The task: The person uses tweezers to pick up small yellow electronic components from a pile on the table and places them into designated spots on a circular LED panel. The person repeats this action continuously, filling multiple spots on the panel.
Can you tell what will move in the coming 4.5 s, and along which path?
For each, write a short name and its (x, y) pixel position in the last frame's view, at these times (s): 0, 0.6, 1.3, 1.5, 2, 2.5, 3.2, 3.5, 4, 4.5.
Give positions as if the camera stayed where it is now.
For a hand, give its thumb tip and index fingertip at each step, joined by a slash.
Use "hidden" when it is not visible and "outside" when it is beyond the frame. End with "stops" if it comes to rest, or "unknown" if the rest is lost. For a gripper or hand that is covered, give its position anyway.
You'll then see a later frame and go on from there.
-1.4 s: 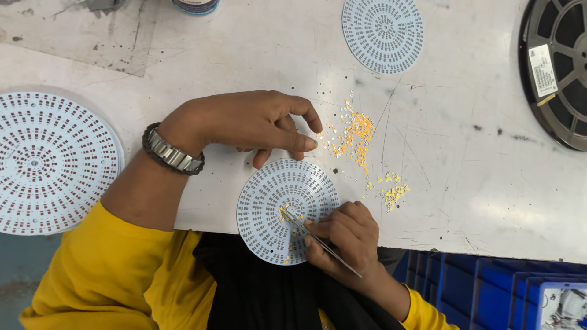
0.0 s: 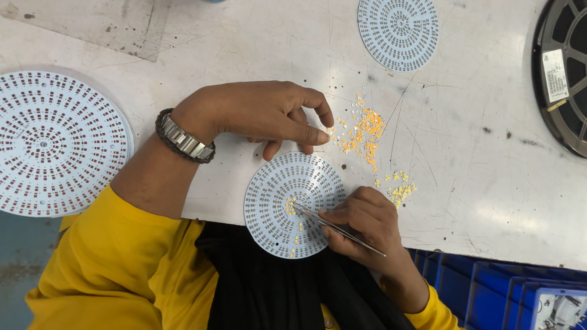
metal tweezers: (339, 229) (340, 227) (388, 220) (385, 218) (381, 218) (326, 243) (346, 249) (392, 217) (385, 215) (326, 243)
small yellow LED chip: hidden hidden hidden hidden (355, 177) (293, 200) hidden hidden hidden hidden
small yellow LED chip: hidden hidden hidden hidden hidden hidden hidden hidden (358, 175) (294, 199)
left hand: (323, 142)/(322, 127) (323, 142)/(322, 127) (313, 149)/(311, 132) (309, 146)/(310, 133) (306, 147)/(304, 134) (316, 146)/(318, 130) (317, 144)/(319, 131) (310, 150)/(313, 135) (305, 149)/(305, 136) (314, 148)/(318, 134)
right hand: (322, 230)/(325, 215) (323, 228)/(325, 213) (379, 209)/(384, 207) (376, 206)/(382, 204) (371, 209)/(377, 203) (312, 231)/(319, 224) (323, 229)/(331, 222) (382, 207)/(388, 203) (373, 204)/(379, 201) (312, 231)/(319, 224)

